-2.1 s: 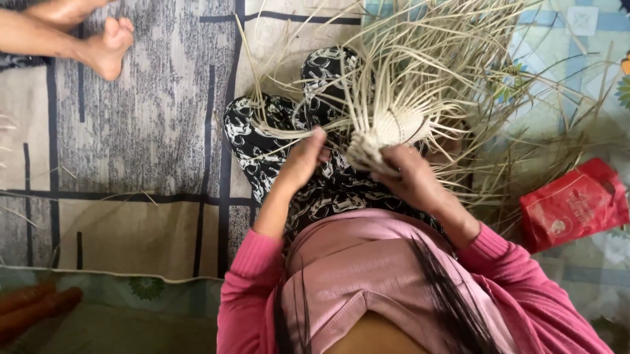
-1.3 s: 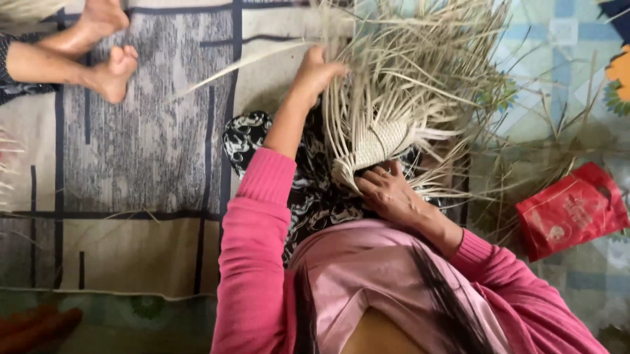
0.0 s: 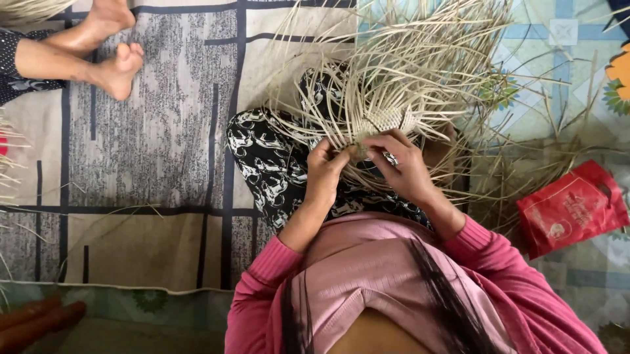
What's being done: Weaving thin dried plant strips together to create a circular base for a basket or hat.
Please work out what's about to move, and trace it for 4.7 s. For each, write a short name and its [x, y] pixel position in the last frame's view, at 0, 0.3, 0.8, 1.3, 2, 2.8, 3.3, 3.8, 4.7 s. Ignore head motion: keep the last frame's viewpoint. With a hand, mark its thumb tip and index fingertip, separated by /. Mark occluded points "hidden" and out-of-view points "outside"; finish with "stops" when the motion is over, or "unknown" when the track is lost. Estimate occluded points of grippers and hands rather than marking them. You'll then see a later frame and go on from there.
partly woven straw basket with loose strip ends: [380, 125] [381, 123] [386, 123] [386, 120] [377, 122] [380, 127] [381, 126] [379, 130] [380, 138]
left hand: [357, 147]/[352, 139] [361, 147]/[353, 145] [356, 131]/[342, 104] [353, 135]/[342, 102] [359, 91]/[325, 55] [287, 75]/[281, 69] [332, 115]/[354, 116] unknown
right hand: [369, 151]/[361, 140] [362, 143]/[355, 137] [356, 143]/[357, 135] [356, 140]/[361, 136] [354, 141]/[356, 137] [358, 135]/[359, 134] [356, 143]/[355, 137] [363, 152]/[360, 125] [366, 192]/[371, 165]

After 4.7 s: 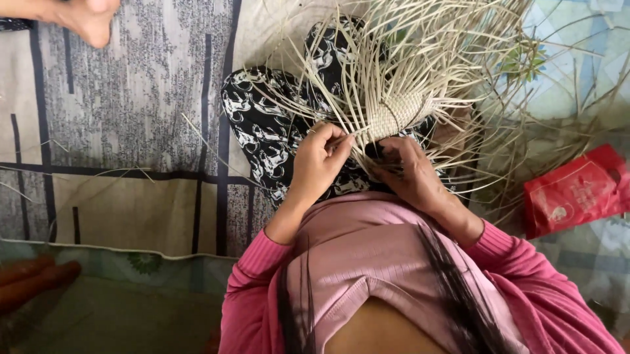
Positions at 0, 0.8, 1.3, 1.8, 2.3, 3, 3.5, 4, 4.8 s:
partly woven straw basket with loose strip ends: [392, 114] [413, 107] [419, 107] [418, 111] [419, 115] [414, 117] stops
left hand: [356, 141]/[347, 144] [377, 145]/[375, 142] [382, 138]/[382, 140] [387, 144]/[384, 146] [391, 149]/[380, 149] [381, 145]/[373, 146] [383, 148]/[379, 146] [377, 142]/[373, 146] [370, 142]/[369, 144]
right hand: [372, 173]/[380, 144] [380, 159]/[395, 164] [393, 151]/[399, 156] [395, 151]/[398, 155] [402, 151]/[400, 148] [601, 191]/[540, 194] [434, 155]/[424, 149] [411, 166]/[408, 160] [381, 167]/[394, 133]

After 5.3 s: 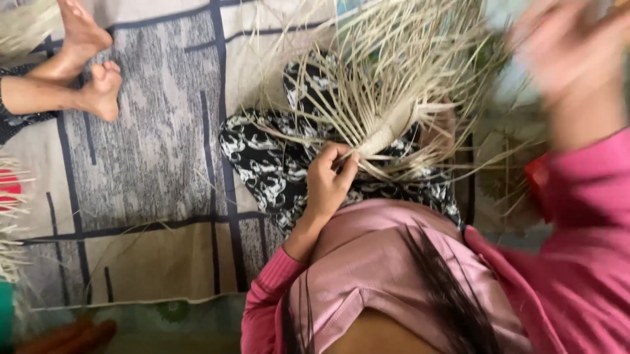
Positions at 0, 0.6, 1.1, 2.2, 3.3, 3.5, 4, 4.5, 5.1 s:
partly woven straw basket with loose strip ends: [386, 128] [397, 119] [396, 120] [384, 126] [371, 133] [373, 133] [372, 130] [378, 121] [375, 113]
left hand: [356, 154]/[355, 157] [353, 152]/[358, 158] [354, 158]/[356, 167] [346, 157]/[346, 163] [340, 161]/[344, 163] [342, 163]/[343, 162] [342, 159]/[340, 152] [337, 157]/[338, 153] [339, 144]/[344, 141]
right hand: outside [367, 157]/[357, 149] [357, 154]/[355, 153] [346, 149]/[339, 150] [341, 165]/[337, 167] [341, 159]/[338, 156] [341, 170]/[335, 167] [331, 151]/[324, 146] [341, 158]/[337, 159]

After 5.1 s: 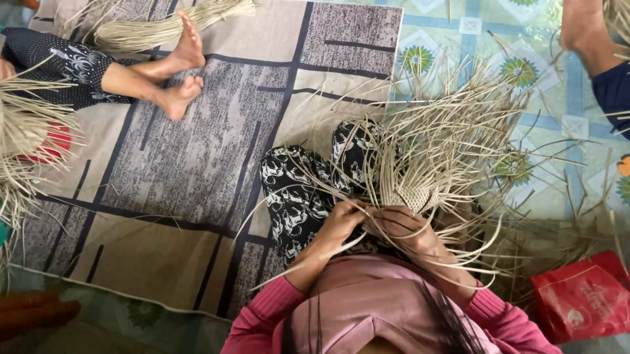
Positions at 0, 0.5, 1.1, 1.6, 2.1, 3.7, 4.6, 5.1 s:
partly woven straw basket with loose strip ends: [408, 197] [407, 201] [408, 198] [414, 200] [409, 205] [404, 212] [410, 204] [418, 194]
left hand: [367, 215]/[372, 214] [377, 215]/[377, 217] [378, 224]/[386, 221] [379, 222]/[387, 221] [383, 227]/[388, 223] [381, 211]/[382, 213] [386, 213]/[382, 210] [401, 208]/[395, 204]
right hand: [376, 222]/[373, 222] [374, 215]/[373, 202] [386, 224]/[380, 221] [383, 225]/[382, 212] [391, 221]/[392, 206] [465, 189]/[470, 188] [382, 248]/[386, 213] [387, 239]/[399, 211]

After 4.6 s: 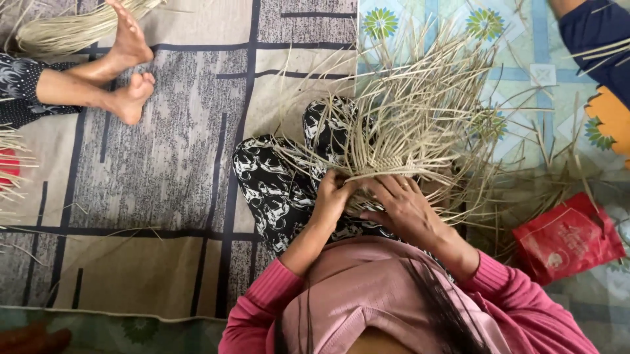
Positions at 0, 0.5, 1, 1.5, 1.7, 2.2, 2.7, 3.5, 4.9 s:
partly woven straw basket with loose strip ends: [384, 167] [391, 155] [385, 156] [382, 166] [382, 166] [387, 160] [389, 159] [372, 169] [380, 166]
left hand: [361, 179]/[357, 177] [374, 173]/[367, 170] [359, 130]/[363, 133] [288, 73]/[265, 78] [276, 120]/[255, 136] [359, 162]/[357, 161] [306, 143]/[284, 148] [330, 187]/[330, 192] [352, 199]/[354, 199]
right hand: [360, 215]/[360, 179] [366, 205]/[375, 176] [363, 216]/[369, 172] [360, 221]/[364, 175] [359, 221]/[362, 168] [355, 219]/[363, 166] [358, 219]/[363, 169] [346, 234]/[351, 183] [369, 199]/[372, 182]

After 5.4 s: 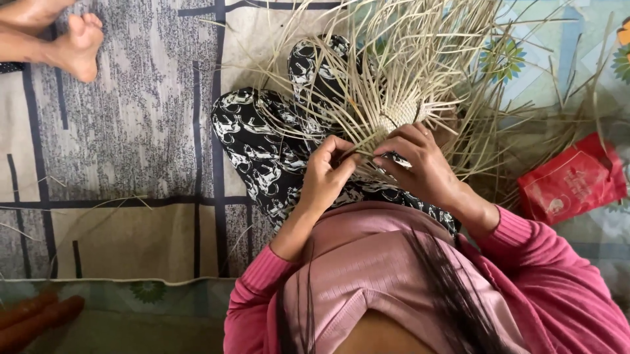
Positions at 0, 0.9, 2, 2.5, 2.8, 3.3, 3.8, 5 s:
left hand: [360, 155]/[359, 152] [363, 147]/[362, 150] [364, 146]/[362, 151] [359, 143]/[362, 148] [353, 148]/[353, 150] [364, 150]/[367, 156] [363, 154]/[365, 157] [350, 152]/[348, 160]
right hand: [372, 159]/[373, 149] [374, 173]/[370, 158] [370, 177]/[379, 160] [414, 173]/[414, 170] [542, 177]/[535, 171] [390, 153]/[393, 159] [412, 147]/[399, 146] [358, 159]/[353, 156]

